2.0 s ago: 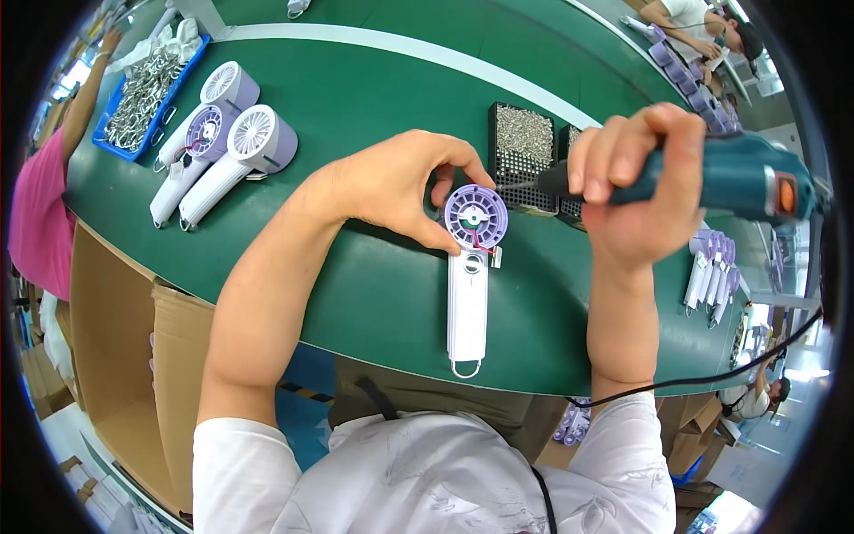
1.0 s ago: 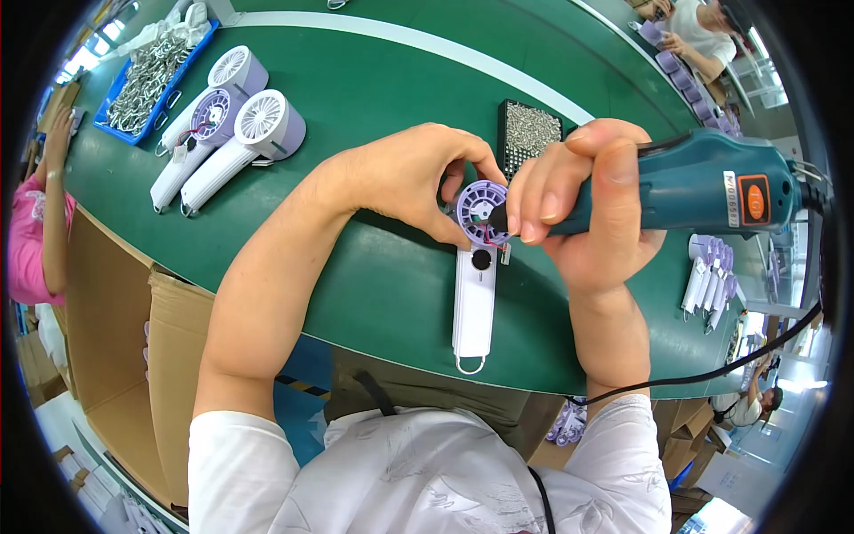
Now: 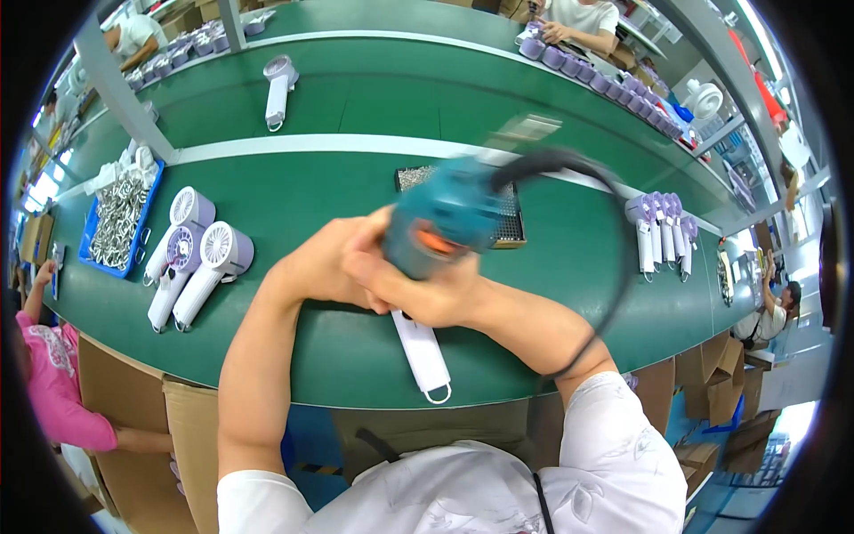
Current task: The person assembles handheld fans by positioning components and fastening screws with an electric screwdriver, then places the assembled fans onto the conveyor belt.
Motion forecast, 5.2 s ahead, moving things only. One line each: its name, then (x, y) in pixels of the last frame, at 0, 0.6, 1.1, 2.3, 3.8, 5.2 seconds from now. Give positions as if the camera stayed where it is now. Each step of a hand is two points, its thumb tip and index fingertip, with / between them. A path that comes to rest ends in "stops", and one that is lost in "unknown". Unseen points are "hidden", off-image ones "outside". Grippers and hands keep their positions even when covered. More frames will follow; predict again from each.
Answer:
teal electric screwdriver: (438, 220) (589, 186) (586, 181) (581, 180) (592, 224) (536, 143)
white and purple handheld fan: (412, 324) (451, 337) (450, 329) (449, 328) (462, 327) (462, 326)
left hand: (385, 301)/(395, 239) (430, 326)/(450, 271) (427, 319)/(446, 260) (426, 320)/(447, 259) (442, 314)/(453, 261) (444, 313)/(451, 263)
right hand: (362, 262)/(363, 248) (544, 166)/(539, 169) (541, 167)/(533, 169) (535, 169)/(532, 174) (560, 204)/(533, 196) (493, 123)/(483, 123)

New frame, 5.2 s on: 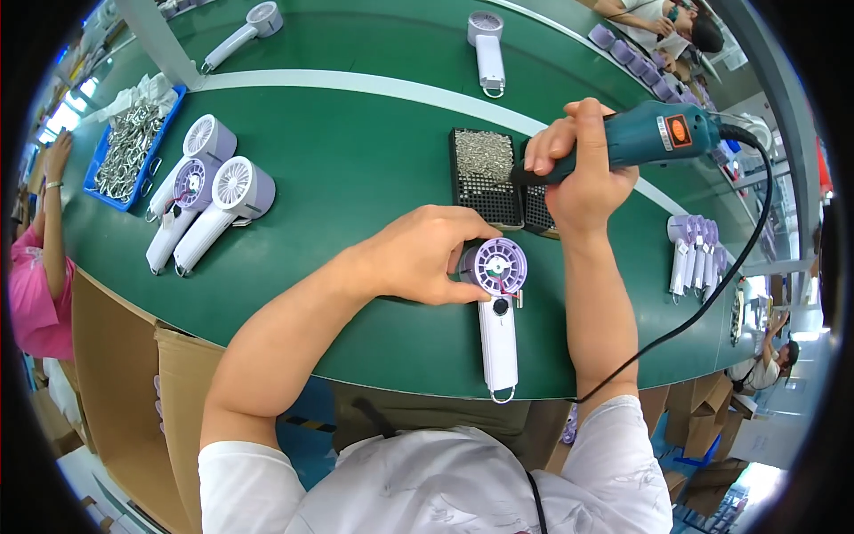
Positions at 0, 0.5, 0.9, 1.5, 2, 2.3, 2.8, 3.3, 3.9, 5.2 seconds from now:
teal electric screwdriver: (627, 140) (602, 135) (593, 134) (659, 172) (683, 244) (673, 239) (636, 257) (551, 321) (636, 292) (712, 244)
white and purple handheld fan: (498, 314) (497, 310) (498, 310) (497, 310) (496, 309) (497, 309) (496, 310) (506, 318) (643, 264) (673, 243)
white and purple handheld fan: (243, 35) (243, 35) (243, 35) (243, 35) (243, 35) (243, 35) (243, 35) (243, 35) (243, 35) (420, 58)
left hand: (481, 296)/(499, 243) (477, 292)/(498, 240) (477, 292)/(499, 239) (476, 289)/(494, 238) (475, 289)/(494, 239) (476, 290)/(495, 240) (477, 290)/(498, 238) (478, 285)/(490, 233) (484, 246)/(491, 209) (389, 57)/(419, 66)
right hand: (586, 105)/(573, 102) (551, 105)/(539, 107) (540, 108)/(532, 111) (622, 129)/(602, 121) (658, 220)/(624, 203) (623, 212)/(613, 207) (561, 243)/(574, 242) (538, 332)/(559, 291) (626, 306)/(638, 297) (687, 211)/(680, 200)

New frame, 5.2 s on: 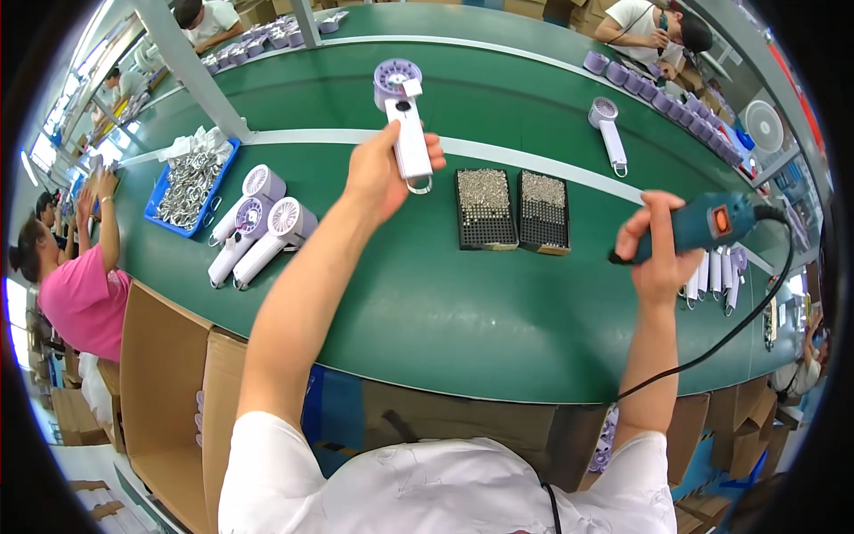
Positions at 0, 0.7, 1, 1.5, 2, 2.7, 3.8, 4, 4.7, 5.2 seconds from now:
teal electric screwdriver: (685, 228) (565, 149) (556, 152) (551, 152) (540, 152) (533, 196) (521, 189) (535, 194) (521, 231) (520, 227)
white and purple handheld fan: (406, 123) (402, 183) (409, 192) (420, 200) (427, 205) (422, 203) (429, 199) (424, 206) (466, 309) (489, 318)
left hand: (396, 119)/(422, 124) (392, 176)/(424, 189) (425, 183)/(429, 197) (440, 191)/(441, 214) (449, 220)/(449, 224) (451, 218)/(453, 219) (453, 222)/(454, 217) (448, 226)/(446, 220) (457, 341)/(437, 302) (471, 301)/(474, 242)
right hand: (653, 202)/(645, 195) (529, 129)/(516, 134) (518, 134)/(510, 141) (509, 138)/(504, 146) (486, 146)/(489, 153) (491, 176)/(481, 176) (454, 194)/(454, 196) (480, 189)/(468, 178) (495, 258)/(497, 258) (496, 256)/(503, 266)

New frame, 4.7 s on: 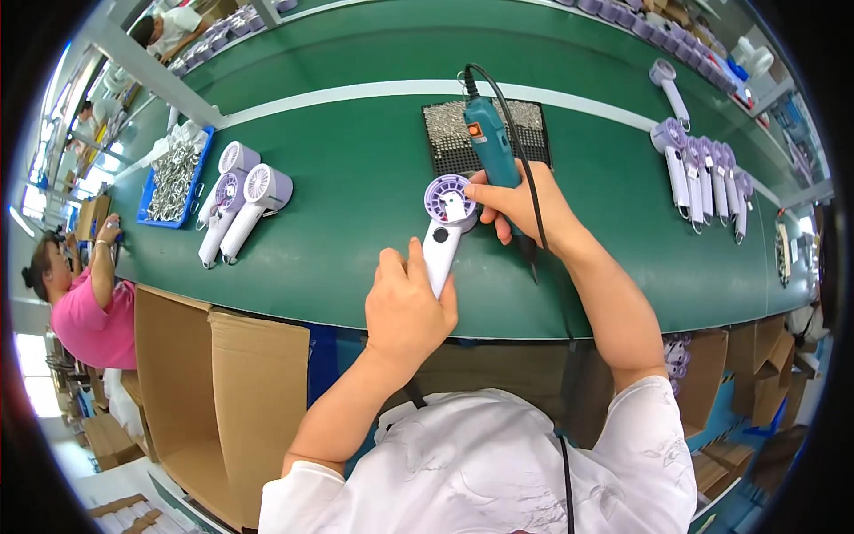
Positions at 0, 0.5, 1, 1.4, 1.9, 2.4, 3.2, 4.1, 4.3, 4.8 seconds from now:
teal electric screwdriver: (496, 158) (496, 154) (601, 83) (508, 58) (490, 66) (486, 66) (547, 74) (561, 114) (560, 114) (518, 123)
white and purple handheld fan: (442, 240) (461, 251) (479, 256) (488, 255) stops
left hand: (446, 281)/(418, 242) (453, 236)/(450, 176) (472, 238)/(470, 185) (490, 246)/(484, 185) (489, 243)/(481, 184) (490, 242)/(483, 184) (485, 239)/(478, 183) (484, 240)/(477, 186) stops
right hand: (471, 187)/(476, 189) (473, 185)/(484, 197) (539, 72)/(534, 80) (452, 58)/(453, 65) (441, 64)/(444, 75) (432, 79)/(436, 88) (501, 51)/(493, 58) (528, 103)/(506, 105) (528, 104)/(505, 106) (444, 152)/(450, 150)

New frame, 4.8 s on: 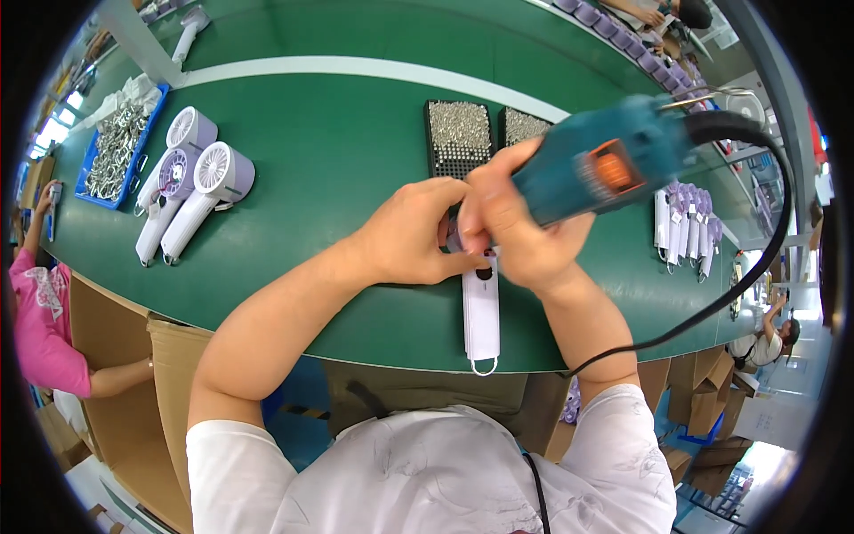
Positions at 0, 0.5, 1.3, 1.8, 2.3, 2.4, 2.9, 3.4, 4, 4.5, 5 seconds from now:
teal electric screwdriver: (583, 170) (618, 194) (635, 120) (627, 118) (624, 119) (632, 121) (670, 165) (643, 170) (598, 142) (652, 163) (642, 162)
left hand: (480, 263)/(476, 212) (478, 262)/(480, 213) (478, 267)/(484, 200) stops
right hand: (485, 178)/(490, 176) (510, 200)/(509, 184) (596, 92)/(589, 96) (587, 91)/(580, 101) (586, 93)/(581, 98) (595, 93)/(588, 96) (644, 127)/(620, 118) (591, 137)/(571, 137) (506, 131)/(515, 148) (582, 131)/(565, 124) (583, 138)/(565, 134)

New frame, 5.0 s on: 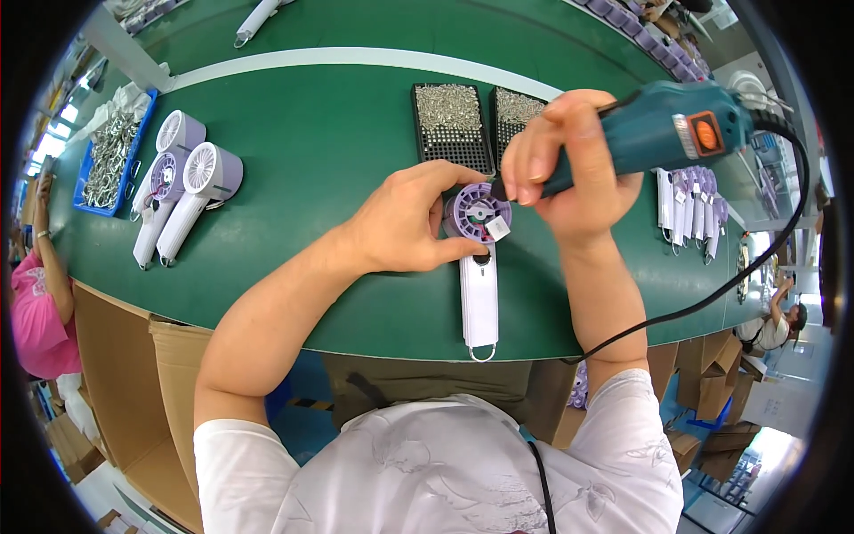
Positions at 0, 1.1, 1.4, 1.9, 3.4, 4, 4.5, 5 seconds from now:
teal electric screwdriver: (638, 136) (680, 165) (699, 178) (693, 172) (712, 217) (571, 300) (656, 201) (710, 233)
white and purple handheld fan: (479, 267) (477, 269) (478, 269) (478, 267) (485, 262) (575, 256) (651, 184) (676, 198)
left hand: (478, 253)/(477, 184) (475, 203)/(483, 192) (482, 257)/(497, 190) (474, 246)/(493, 224) (485, 244)/(499, 216) (498, 249)/(512, 185) (369, 155)/(365, 133) (190, 223)/(184, 211)
right hand: (572, 112)/(552, 108) (630, 126)/(604, 114) (659, 142)/(633, 132) (634, 152)/(615, 151) (594, 236)/(579, 197) (567, 314)/(587, 289) (650, 211)/(665, 208) (686, 205)/(680, 180)

